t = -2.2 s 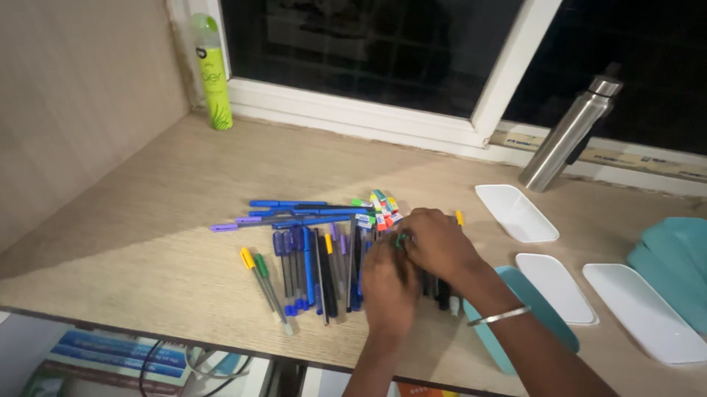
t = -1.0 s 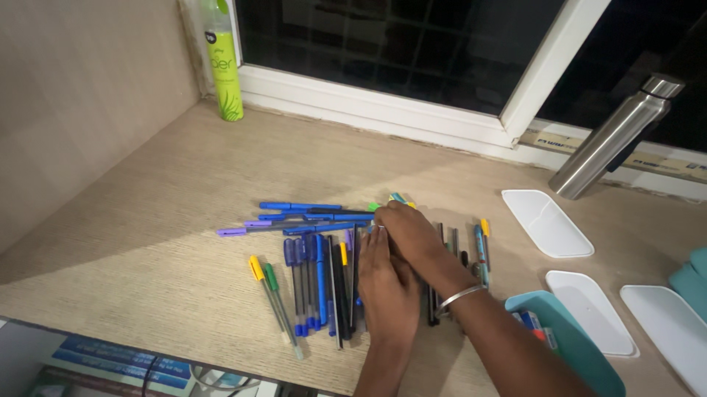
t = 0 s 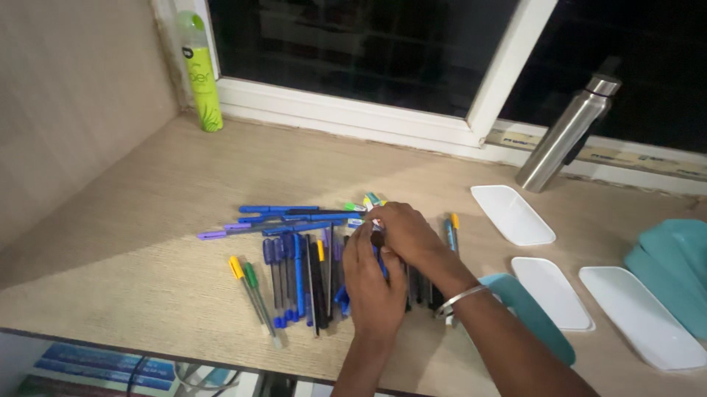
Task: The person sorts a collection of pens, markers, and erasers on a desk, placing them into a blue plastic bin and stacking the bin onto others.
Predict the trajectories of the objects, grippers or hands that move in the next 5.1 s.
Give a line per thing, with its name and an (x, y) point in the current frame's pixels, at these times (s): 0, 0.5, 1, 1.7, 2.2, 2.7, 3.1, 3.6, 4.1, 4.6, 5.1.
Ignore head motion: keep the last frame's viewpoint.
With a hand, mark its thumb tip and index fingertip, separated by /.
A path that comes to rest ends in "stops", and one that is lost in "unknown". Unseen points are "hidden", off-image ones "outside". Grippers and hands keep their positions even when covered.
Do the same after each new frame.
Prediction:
blue eraser in white sleeve: (378, 225) (434, 240) (498, 275) (519, 311) (508, 307) (504, 304) hidden hidden hidden (485, 308) (485, 308)
left hand: (387, 250)/(368, 223) (430, 274)/(428, 244) (472, 295)/(471, 264) (504, 316)/(504, 280) (495, 310)/(497, 279) (496, 308)/(495, 277) (496, 308)/(493, 277) (447, 280)/(443, 254) (395, 253)/(386, 230) (367, 247)/(353, 225) (359, 247)/(344, 227)
right hand: (382, 237)/(369, 220) (430, 254)/(422, 234) (492, 290)/(487, 266) (514, 325)/(520, 313) (516, 321)/(516, 314) (519, 314)/(509, 305) (514, 312)/(504, 302) (464, 280)/(462, 276) (409, 246)/(401, 240) (377, 241)/(378, 231) (376, 229)/(375, 226)

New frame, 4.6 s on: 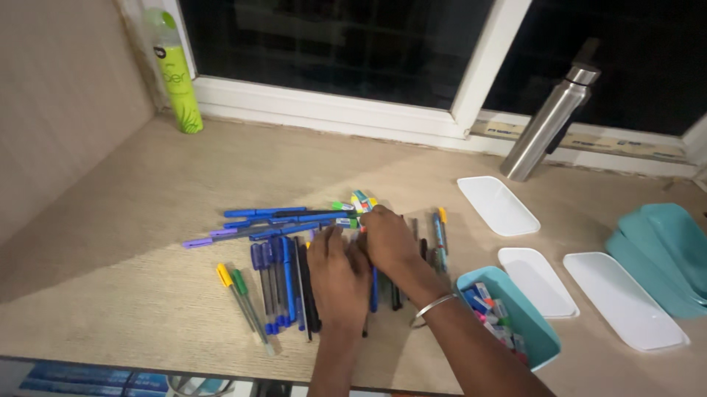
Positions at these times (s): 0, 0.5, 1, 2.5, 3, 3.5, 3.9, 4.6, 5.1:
orange eraser in white sleeve: hidden hidden hidden (472, 265) (488, 291) (486, 289) (486, 291) (482, 294) (479, 296)
left hand: (353, 246)/(338, 225) (345, 247)/(329, 226) (348, 248)/(331, 226) (458, 274)/(455, 250) (478, 292)/(470, 266) (479, 294)/(473, 267) (481, 294)/(474, 269) (440, 273)/(431, 248) (385, 251)/(374, 227)
right hand: (364, 238)/(364, 228) (362, 226)/(361, 223) (362, 227)/(356, 219) (474, 273)/(471, 257) (502, 323)/(502, 302) (496, 322)/(499, 307) (498, 319)/(500, 308) (469, 288)/(469, 279) (408, 259)/(405, 251)

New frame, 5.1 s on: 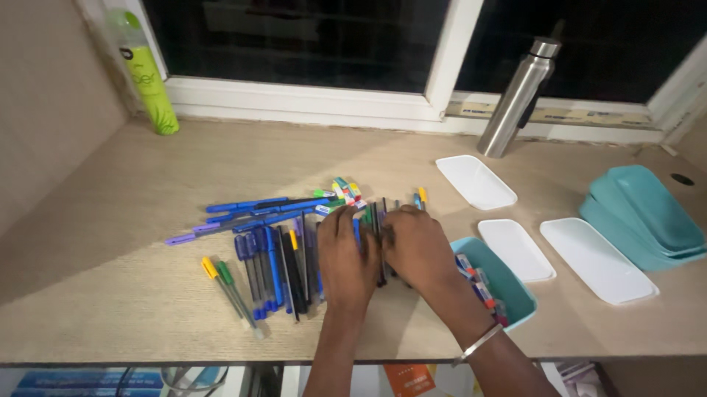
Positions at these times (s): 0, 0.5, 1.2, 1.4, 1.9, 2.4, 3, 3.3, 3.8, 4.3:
green eraser in white sleeve: (324, 210) (322, 211) (320, 214) (320, 213) (323, 212) (356, 211) (440, 227) (461, 247) (464, 263) (458, 267)
left hand: (365, 229)/(353, 206) (330, 221)/(319, 203) (315, 223)/(304, 208) (315, 224)/(305, 209) (315, 224)/(307, 209) (344, 223)/(337, 202) (406, 229)/(400, 209) (423, 233)/(419, 219) (429, 238)/(430, 232) (432, 240)/(434, 240)
right hand: (389, 236)/(386, 228) (349, 222)/(344, 209) (330, 221)/(326, 209) (328, 221)/(325, 209) (330, 218)/(326, 207) (366, 217)/(360, 206) (453, 238)/(438, 214) (473, 259)/(461, 236) (465, 276)/(465, 257) (459, 273)/(466, 260)

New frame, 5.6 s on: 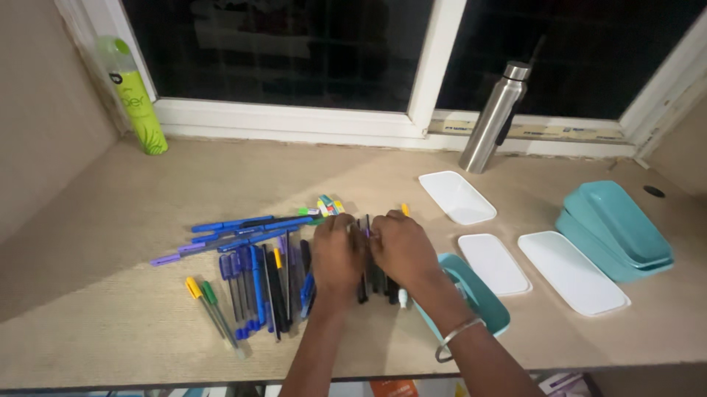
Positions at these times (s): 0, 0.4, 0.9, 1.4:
left hand: (355, 229)/(350, 220) (333, 212)/(329, 206) (319, 214)/(315, 209) (319, 217)/(315, 212)
right hand: (375, 239)/(377, 235) (351, 226)/(352, 222) (338, 224)/(342, 220) (338, 224)/(341, 216)

